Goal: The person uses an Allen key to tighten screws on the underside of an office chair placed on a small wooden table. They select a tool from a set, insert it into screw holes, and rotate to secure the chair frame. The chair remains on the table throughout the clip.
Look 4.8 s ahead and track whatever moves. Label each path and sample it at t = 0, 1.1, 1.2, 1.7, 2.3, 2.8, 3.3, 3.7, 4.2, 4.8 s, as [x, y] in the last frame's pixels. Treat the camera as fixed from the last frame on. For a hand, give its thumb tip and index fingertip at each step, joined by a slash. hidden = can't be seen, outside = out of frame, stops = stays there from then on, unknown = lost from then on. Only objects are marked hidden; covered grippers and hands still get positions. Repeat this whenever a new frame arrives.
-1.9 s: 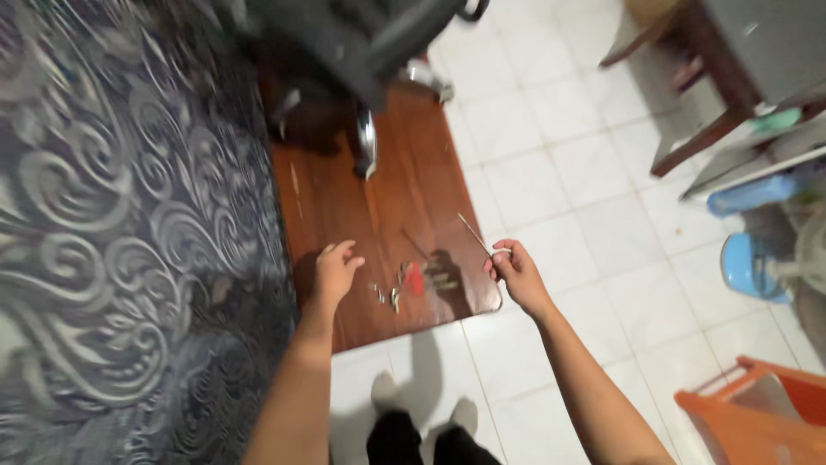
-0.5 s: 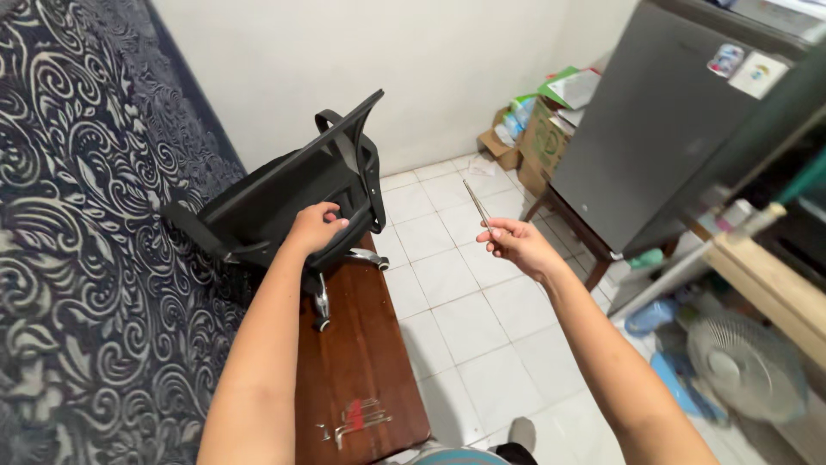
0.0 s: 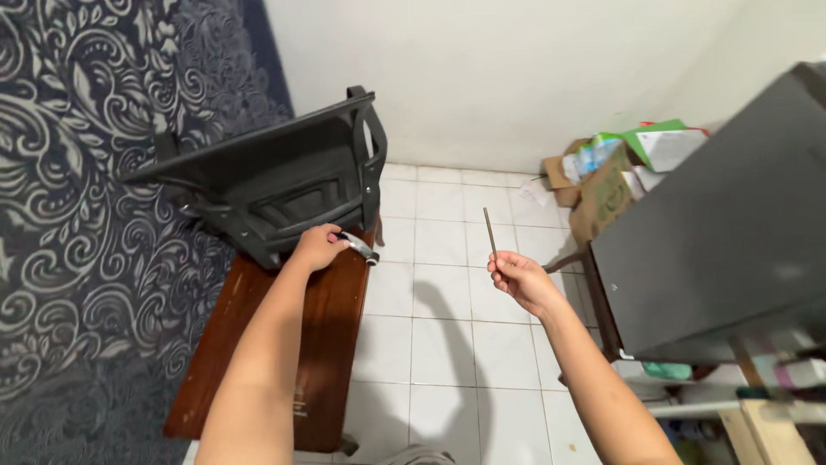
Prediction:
silver Allen key: [490, 235] [419, 231] [413, 235] [396, 218] [381, 211] stops
black mesh office chair: [274, 183] [273, 185] [274, 183] [280, 200] stops
left hand: [348, 246]/[338, 231] [372, 222]/[357, 201] [372, 219]/[356, 203] [370, 208]/[362, 198] [369, 209]/[362, 200] stops
right hand: [499, 261]/[492, 262] [427, 247]/[420, 251] [423, 249]/[415, 254] [407, 232]/[400, 236] [391, 224]/[386, 229] [392, 219]/[384, 220] [393, 218]/[382, 221] [395, 227]/[390, 228] [395, 221]/[386, 225] [398, 219]/[391, 218]

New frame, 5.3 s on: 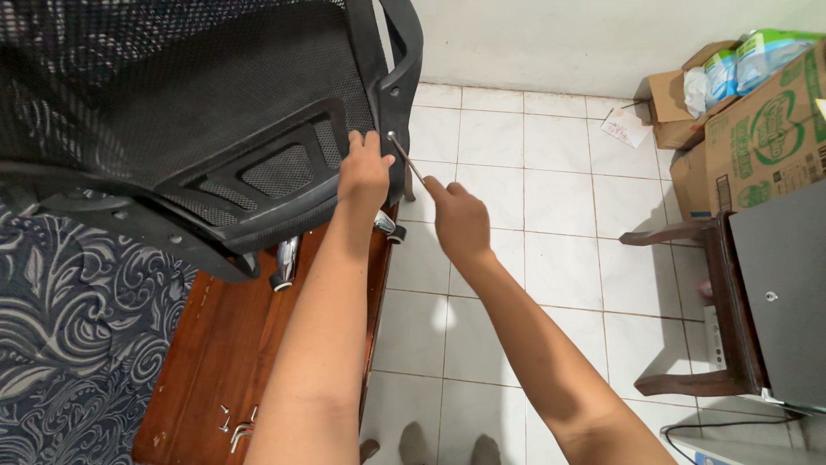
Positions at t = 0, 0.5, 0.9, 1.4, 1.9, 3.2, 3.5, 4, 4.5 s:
right hand: [426, 195]/[419, 184] [433, 190]/[433, 168] [435, 185]/[420, 175] [435, 182]/[415, 175] [424, 184]/[410, 197] [414, 204]/[407, 177] [437, 180]/[412, 180] [430, 197]/[427, 183] [434, 189]/[423, 179]

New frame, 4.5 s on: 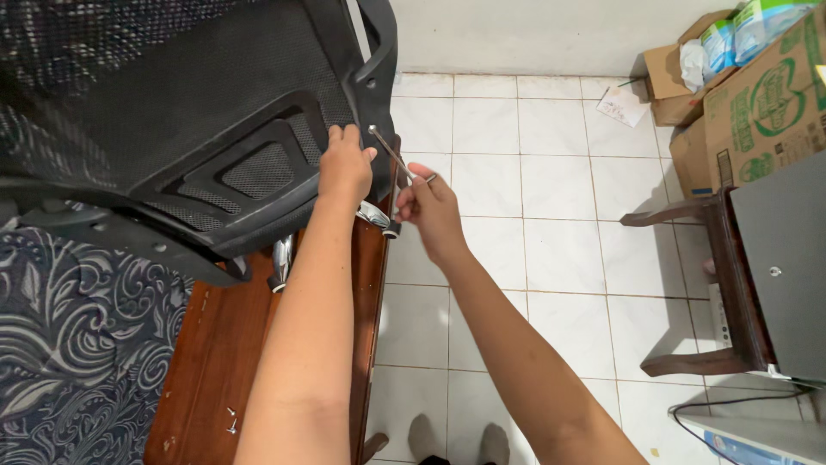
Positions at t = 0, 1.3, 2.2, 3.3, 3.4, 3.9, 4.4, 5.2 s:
right hand: [418, 182]/[407, 172] [408, 193]/[393, 188] [412, 199]/[392, 167] [427, 181]/[416, 171] [422, 177]/[411, 170] [419, 178]/[407, 173] [420, 179]/[409, 173] [432, 172]/[409, 169]

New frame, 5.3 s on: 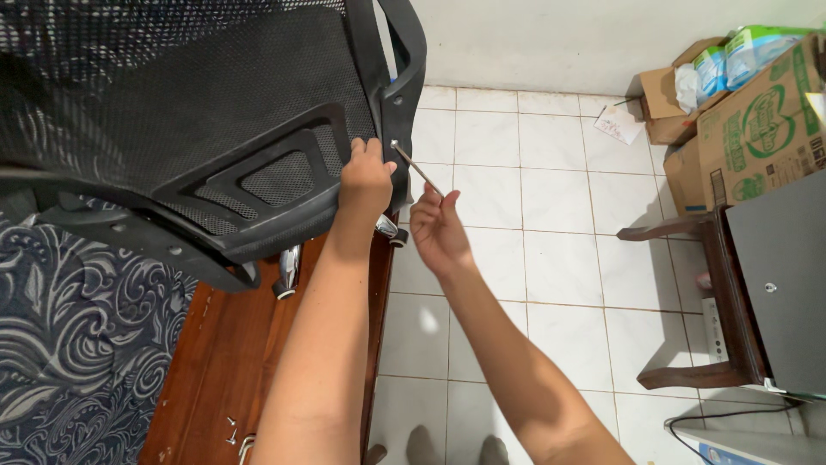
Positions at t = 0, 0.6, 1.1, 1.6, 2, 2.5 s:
right hand: [460, 190]/[427, 185] [434, 195]/[436, 187] [438, 189]/[416, 186] [434, 199]/[432, 191] [440, 185]/[423, 181] [429, 202]/[423, 182]

